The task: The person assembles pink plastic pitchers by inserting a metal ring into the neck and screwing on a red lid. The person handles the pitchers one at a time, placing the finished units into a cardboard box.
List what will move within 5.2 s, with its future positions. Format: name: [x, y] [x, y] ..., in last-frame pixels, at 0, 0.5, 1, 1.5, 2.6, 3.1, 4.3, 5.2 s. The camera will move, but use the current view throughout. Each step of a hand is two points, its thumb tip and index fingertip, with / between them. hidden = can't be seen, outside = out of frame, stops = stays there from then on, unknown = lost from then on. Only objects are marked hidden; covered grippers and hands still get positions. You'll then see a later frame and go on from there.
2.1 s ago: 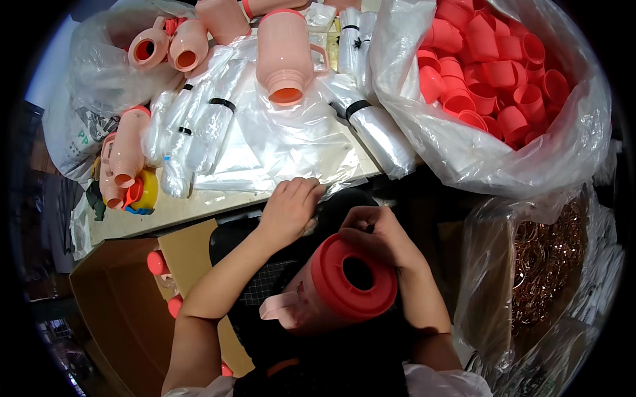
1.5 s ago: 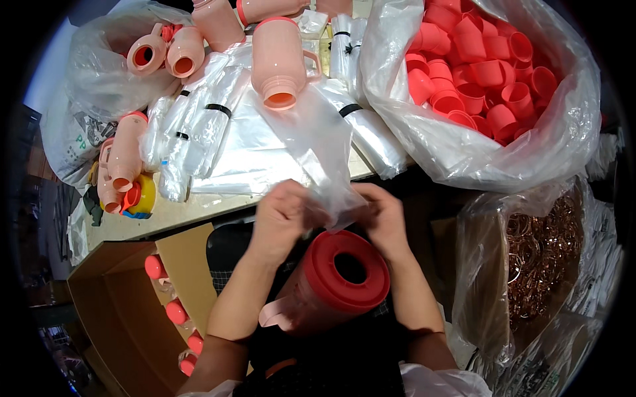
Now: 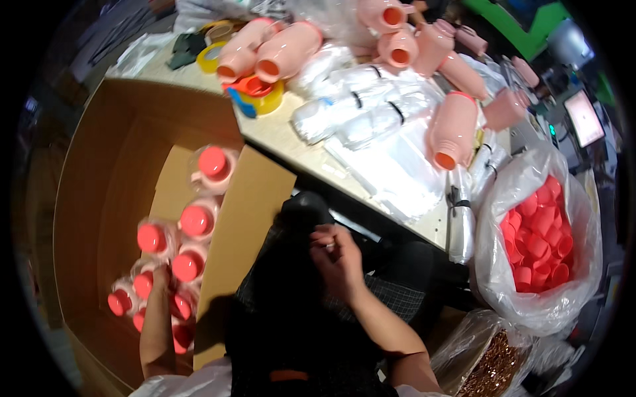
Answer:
pink pitcher with red base: [289, 50] [289, 50] [325, 90] [358, 300] [361, 303] [362, 302] [359, 306] [354, 288]
copper metal ring: hidden hidden hidden hidden [376, 268] [375, 278] [363, 292] [326, 340]
left hand: [169, 254]/[174, 261] [281, 119]/[255, 87] [254, 104]/[240, 80] [380, 251]/[383, 235] [387, 249]/[392, 225] [373, 276]/[378, 245] [367, 260]/[378, 260] [318, 291]/[339, 261]
right hand: [312, 252]/[317, 229] [341, 200]/[343, 189] [377, 185]/[362, 182] [395, 329]/[398, 309] [406, 259]/[400, 249] [384, 288]/[399, 268] [385, 263]/[383, 250] [528, 275]/[531, 286]

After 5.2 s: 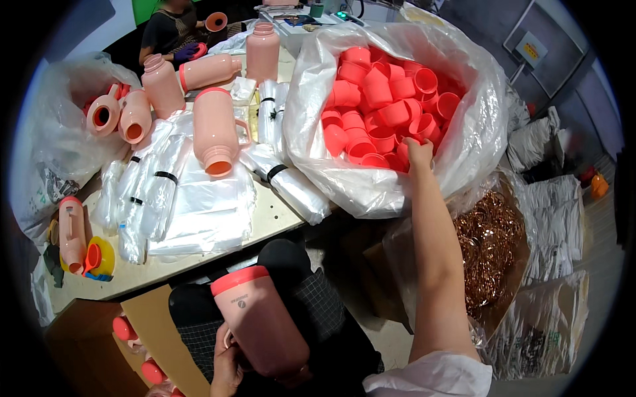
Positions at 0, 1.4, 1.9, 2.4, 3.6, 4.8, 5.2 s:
pink pitcher with red base: [260, 323] [260, 323] [272, 321] [268, 320] [128, 377] stops
pink pitcher with red base: [72, 233] [72, 233] [72, 233] [72, 233] [72, 233] [85, 222] [255, 336]
clear plastic bag: hidden hidden [208, 212] [244, 222] [130, 361] hidden hidden
red plastic lid: [408, 149] [243, 367] hidden hidden [127, 385] [128, 376] [128, 376]
left hand: [239, 351]/[230, 317] [231, 310]/[230, 304] [183, 221]/[188, 228] [227, 253]/[238, 261] [149, 396]/[153, 392] [57, 244]/[58, 237] [225, 335]/[228, 330]
right hand: [405, 135]/[421, 136] [283, 294]/[263, 266] [255, 265]/[255, 267] [262, 255]/[264, 249] outside [227, 274]/[227, 270] [425, 251]/[425, 248]

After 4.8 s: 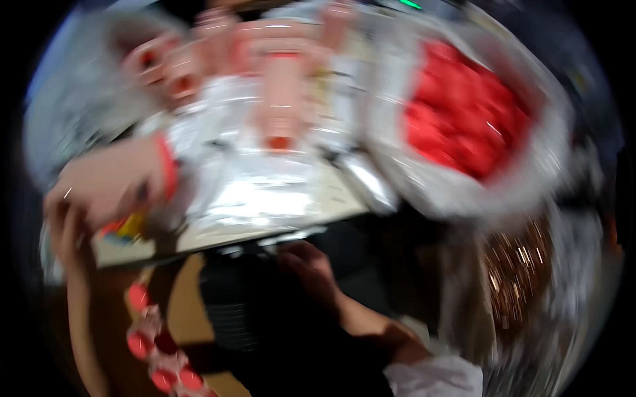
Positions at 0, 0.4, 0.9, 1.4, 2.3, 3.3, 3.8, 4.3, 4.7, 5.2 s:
pink pitcher with red base: [114, 182] [299, 326] [298, 323] [299, 323] [298, 333] [304, 331] [307, 340] [326, 332] [253, 290] [231, 265]
copper metal ring: hidden hidden hidden [471, 227] [294, 281] [299, 309] [306, 332] [340, 337] [290, 335] [276, 292]
red plastic lid: hidden hidden hidden hidden hidden hidden hidden hidden [433, 144] [354, 291]
left hand: [76, 207]/[79, 199] [272, 325]/[278, 321] [288, 345]/[301, 339] [288, 339]/[291, 337] [257, 331]/[233, 297] [302, 322]/[283, 288] [276, 325]/[289, 301] [247, 315]/[257, 304] [249, 318]/[251, 302] [236, 308]/[226, 285]
right hand: [283, 258]/[282, 252] [484, 263]/[484, 261] [480, 232]/[480, 228] [478, 231]/[477, 227] [318, 306]/[313, 301] [318, 317]/[315, 283] [312, 307]/[306, 291] [327, 359]/[335, 301] [416, 160]/[425, 142] [359, 303]/[355, 238]

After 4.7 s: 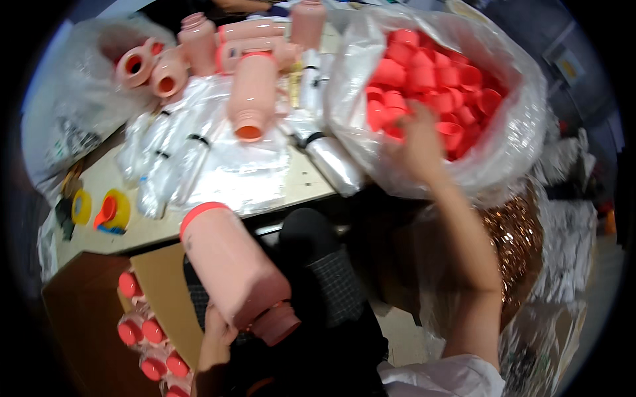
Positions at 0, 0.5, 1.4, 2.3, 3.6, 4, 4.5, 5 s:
pink pitcher with red base: [237, 270] [215, 243] [296, 289] [289, 286] [166, 387] [151, 387] stops
pink pitcher with red base: [253, 94] [253, 94] [253, 94] [253, 94] [253, 94] [247, 109] [292, 313] [263, 315]
clear plastic bag: hidden hidden [246, 177] [305, 207] [164, 377] [150, 378] stops
copper metal ring: [268, 315] [254, 270] hidden hidden hidden hidden hidden hidden
red plastic lid: [396, 123] [319, 263] [258, 332] [256, 332] [161, 389] [148, 390] stops
left hand: [229, 295]/[233, 280] [216, 282]/[209, 261] [246, 192]/[242, 194] [263, 231]/[261, 219] [177, 394]/outside [158, 296]/[158, 287] [252, 278]/[265, 238] [221, 276]/[228, 249]
right hand: [391, 144]/[400, 127] [321, 275]/[322, 213] [309, 239]/[303, 235] [364, 218]/[361, 223] [250, 156]/[275, 142] [279, 157]/[278, 154] [372, 270]/[373, 261] [451, 224]/[454, 224]

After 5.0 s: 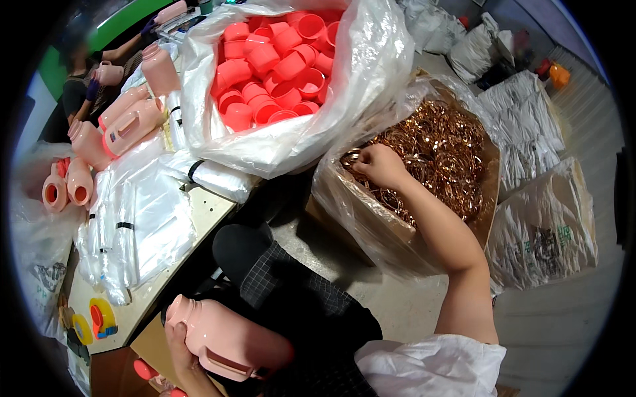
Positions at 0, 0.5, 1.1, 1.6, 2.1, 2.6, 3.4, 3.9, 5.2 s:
pink pitcher with red base: [229, 339] [222, 334] [206, 346] [206, 347] [209, 346] [222, 348] [200, 308] [193, 319] [229, 301]
copper metal ring: [353, 159] [318, 170] [202, 318] [205, 324] [212, 330] [228, 338] [258, 331] [256, 341] hidden
left hand: [178, 323]/[177, 299] [180, 320]/[187, 295] [189, 317]/[189, 298] [196, 335]/[187, 319] [207, 337]/[193, 326] [198, 335]/[193, 320] [190, 332]/[198, 317] [191, 340]/[192, 325] [176, 243]/[190, 246]
right hand: [356, 167]/[362, 165] [344, 176]/[343, 178] [205, 314]/[205, 308] [217, 311]/[210, 297] [222, 318]/[215, 309] [212, 310]/[203, 306] [204, 222]/[193, 202] [252, 107]/[243, 84] [197, 249]/[198, 243]

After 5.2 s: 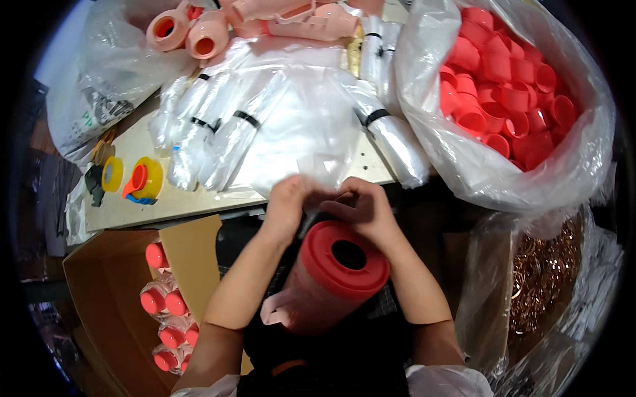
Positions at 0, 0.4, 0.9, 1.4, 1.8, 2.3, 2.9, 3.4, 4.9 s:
pink pitcher with red base: [326, 280] [326, 280] [326, 280] [326, 280] [278, 268] [139, 326] [144, 325] [144, 325] hidden
pink pitcher with red base: [168, 29] [168, 29] [168, 29] [168, 29] [168, 29] [168, 29] [168, 29] [168, 29] [309, 300]
clear plastic bag: [313, 149] [324, 173] [316, 174] [357, 184] [270, 244] [142, 315] [144, 316] [144, 316] hidden
red plastic lid: hidden hidden [284, 330] [284, 330] [298, 329] [130, 330] [141, 328] [141, 328] hidden
banded bundle of clear bags: [237, 136] [237, 136] [237, 136] [237, 136] [237, 136] [237, 136] [237, 136] [215, 125] [252, 132]
left hand: [303, 177]/[315, 188] [275, 203]/[275, 224] [293, 213]/[300, 206] [297, 220]/[296, 205] [267, 320]/[250, 303] [151, 345]/[158, 344] [189, 243]/[171, 222] [238, 104]/[219, 85] [286, 261]/[302, 215]
right hand: [328, 203]/[332, 196] [396, 186]/[398, 195] [346, 217]/[346, 176] [410, 200]/[402, 199] [311, 334]/[310, 304] [186, 382]/[149, 346] [278, 138]/[290, 104] [282, 169]/[303, 127] [527, 243]/[528, 239]

